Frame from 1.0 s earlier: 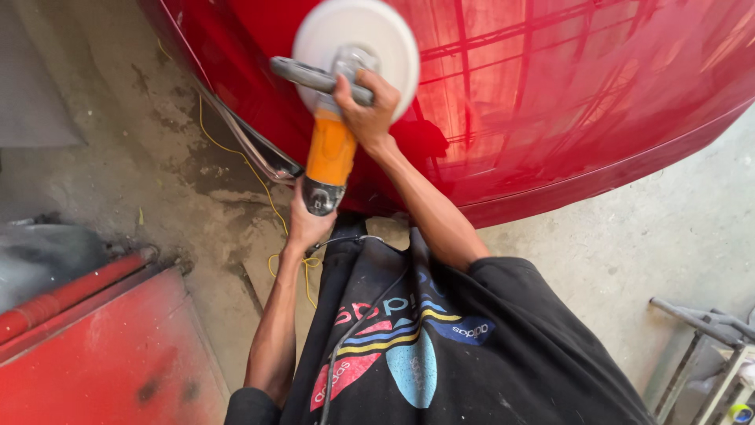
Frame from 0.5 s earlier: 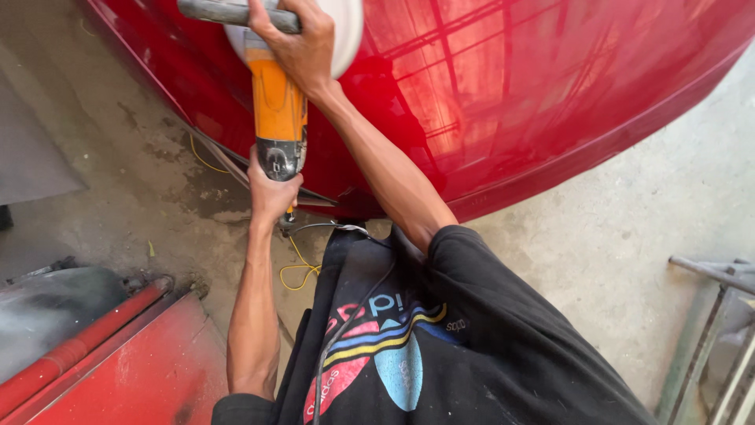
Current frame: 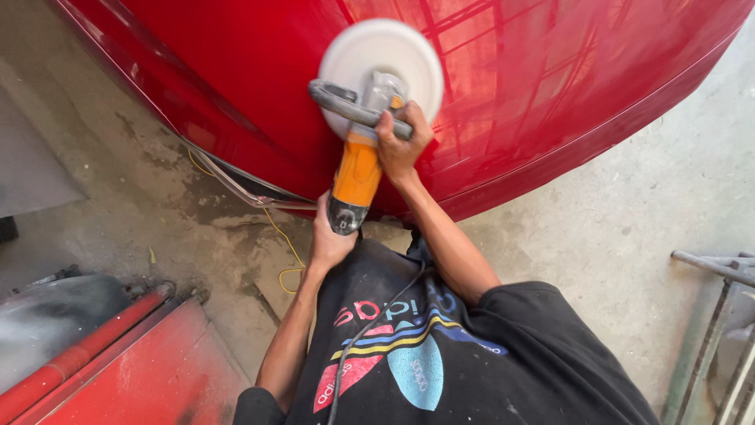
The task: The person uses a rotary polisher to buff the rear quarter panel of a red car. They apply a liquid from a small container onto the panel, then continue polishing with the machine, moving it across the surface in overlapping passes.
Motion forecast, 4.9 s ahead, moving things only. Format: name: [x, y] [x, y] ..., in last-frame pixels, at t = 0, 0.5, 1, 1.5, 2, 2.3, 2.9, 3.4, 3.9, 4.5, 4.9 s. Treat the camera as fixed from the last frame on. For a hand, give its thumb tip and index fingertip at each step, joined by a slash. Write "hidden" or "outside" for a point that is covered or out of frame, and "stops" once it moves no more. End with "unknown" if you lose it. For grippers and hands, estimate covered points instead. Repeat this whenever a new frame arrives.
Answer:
orange rotary polisher with white pad: [369, 125] [294, 107] [353, 141] [371, 143] [345, 122] [360, 143] [339, 144] [325, 189] [392, 232] [370, 241] [420, 231]
left hand: [354, 221]/[333, 186] [309, 209]/[284, 178] [342, 231]/[321, 195] [352, 231]/[335, 195] [338, 216]/[319, 183] [344, 230]/[327, 195] [333, 234]/[313, 202] [300, 257]/[289, 222] [351, 277]/[346, 246] [332, 285]/[328, 254] [376, 277]/[371, 247]
right hand: [381, 106]/[392, 119] [281, 85]/[305, 95] [364, 128]/[375, 138] [385, 138]/[397, 146] [347, 109]/[365, 118] [369, 141]/[381, 147] [338, 143]/[355, 147] [318, 206]/[339, 211] [402, 257]/[408, 256] [374, 266]/[385, 263] [435, 247]/[436, 249]

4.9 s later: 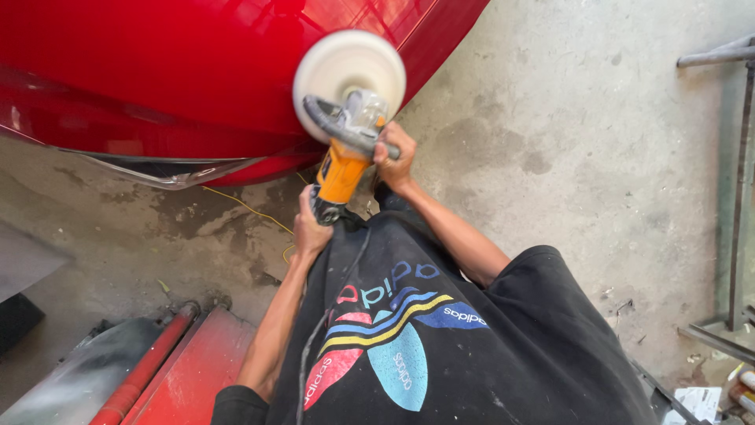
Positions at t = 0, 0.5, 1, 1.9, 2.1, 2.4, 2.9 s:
orange rotary polisher with white pad: [353, 130] [300, 116] [363, 111] [351, 113] [364, 120] [302, 119] [267, 140]
left hand: [333, 205]/[311, 173] [315, 200]/[278, 169] [344, 194]/[319, 161] [335, 196]/[311, 161] [342, 201]/[321, 166] [309, 202]/[278, 172] [301, 216]/[261, 191]
right hand: [369, 137]/[378, 141] [300, 119]/[327, 121] [391, 96]/[395, 111] [370, 109]/[379, 119] [389, 112]/[397, 126] [310, 124]/[332, 127] [272, 157]/[291, 150]

